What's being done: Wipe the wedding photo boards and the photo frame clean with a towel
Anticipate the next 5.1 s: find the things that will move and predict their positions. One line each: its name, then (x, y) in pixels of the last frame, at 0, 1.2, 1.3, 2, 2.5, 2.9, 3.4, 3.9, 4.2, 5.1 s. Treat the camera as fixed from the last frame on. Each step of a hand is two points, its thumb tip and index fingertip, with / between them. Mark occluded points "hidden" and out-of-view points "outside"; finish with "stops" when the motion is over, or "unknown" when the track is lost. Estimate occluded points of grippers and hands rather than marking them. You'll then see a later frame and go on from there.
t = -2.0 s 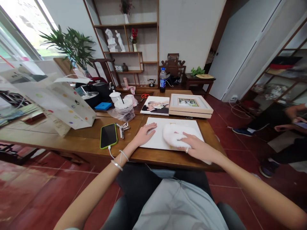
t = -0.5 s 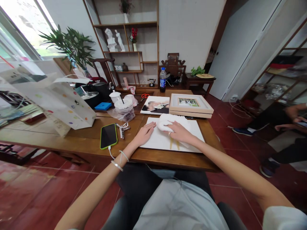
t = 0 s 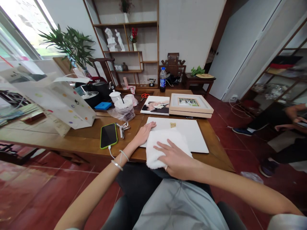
white fluffy towel: (167, 148) (173, 126) (170, 112) (168, 118) (192, 122) (193, 141) (192, 127) (194, 134) (190, 124) (193, 134)
left hand: (152, 124)/(158, 126) (156, 131)/(159, 126) stops
right hand: (165, 166)/(157, 163) (180, 133)/(175, 129) (180, 120)/(171, 117) (171, 125)/(161, 123) (198, 130)/(186, 126) (206, 154)/(190, 152) (197, 140)/(186, 137) (202, 149)/(188, 145) (186, 136)/(180, 131) (187, 130)/(183, 125)

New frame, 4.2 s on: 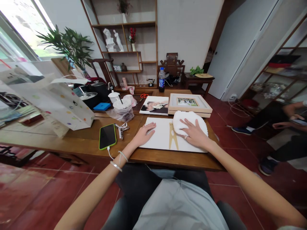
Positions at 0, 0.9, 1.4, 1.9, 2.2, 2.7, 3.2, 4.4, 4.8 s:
white fluffy towel: (189, 124) (191, 133) (181, 130) (179, 134) (180, 123) (175, 143) (171, 129) (170, 124) (163, 140)
right hand: (185, 135)/(179, 131) (185, 129)/(182, 125) (171, 140)/(169, 138) (177, 143)/(173, 137) (170, 122)/(168, 120) (166, 161)/(164, 157) (165, 127)/(162, 128) (170, 133)/(165, 131) (157, 154)/(155, 154)

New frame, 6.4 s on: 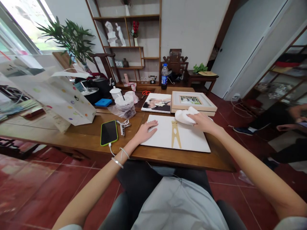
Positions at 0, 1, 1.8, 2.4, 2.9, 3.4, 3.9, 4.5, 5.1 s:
white fluffy towel: (188, 117) (187, 118) (201, 115) (195, 133) (186, 122) (185, 129) (178, 135) (172, 124) (172, 128)
right hand: (196, 123)/(186, 118) (192, 128)/(182, 124) (207, 126)/(199, 123) (191, 147)/(184, 142) (178, 136)/(175, 132) (176, 141)/(172, 138) (173, 148)/(169, 144) (163, 136)/(161, 131) (172, 140)/(167, 138)

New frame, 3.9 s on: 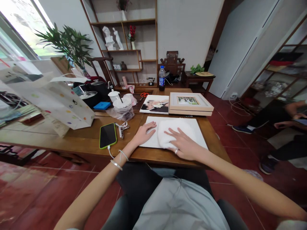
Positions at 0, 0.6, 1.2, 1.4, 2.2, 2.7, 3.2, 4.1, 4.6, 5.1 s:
white fluffy towel: (176, 135) (170, 125) (169, 128) (171, 121) (170, 133) (160, 119) (166, 117) (165, 143) (197, 111) (188, 125)
left hand: (156, 131)/(158, 127) (155, 131)/(158, 127) (156, 130)/(159, 127) (156, 130)/(158, 126) (154, 129)/(158, 125) (154, 129)/(158, 126) (153, 129)/(157, 126) (150, 123)/(154, 120) (154, 129)/(157, 125) (155, 129)/(158, 125)
right hand: (171, 149)/(167, 145) (161, 137)/(159, 132) (169, 140)/(165, 139) (166, 132)/(162, 128) (165, 143)/(163, 141) (152, 118)/(152, 119) (162, 119)/(161, 120) (157, 160)/(155, 154) (202, 121)/(198, 120) (190, 137)/(181, 132)

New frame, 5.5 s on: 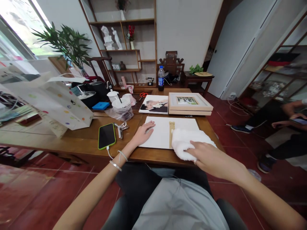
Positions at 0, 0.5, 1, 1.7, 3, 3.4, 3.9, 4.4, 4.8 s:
white fluffy towel: (191, 143) (187, 121) (189, 143) (177, 121) (170, 138) (168, 133) (164, 139) (162, 111) (162, 117)
right hand: (197, 157)/(187, 155) (188, 131)/(181, 126) (191, 160)/(180, 155) (172, 127)/(166, 124) (163, 153)/(159, 146) (165, 140)/(161, 136) (155, 152)/(154, 147) (173, 120)/(164, 117) (164, 120)/(159, 119)

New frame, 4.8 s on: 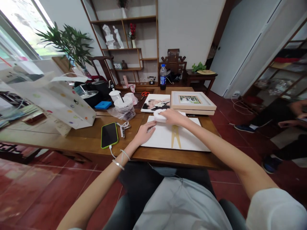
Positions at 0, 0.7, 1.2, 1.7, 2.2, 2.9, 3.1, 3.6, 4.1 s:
white fluffy towel: (165, 116) (199, 128) (192, 130) (192, 127) (199, 149) (188, 127) (190, 142) (184, 123) (181, 137)
right hand: (166, 119)/(161, 118) (204, 137)/(192, 133) (200, 137)/(188, 135) (193, 140)/(183, 136) (209, 154)/(197, 151) (187, 142)/(176, 138) (198, 160)/(182, 160) (181, 132)/(174, 130) (181, 150)/(170, 147)

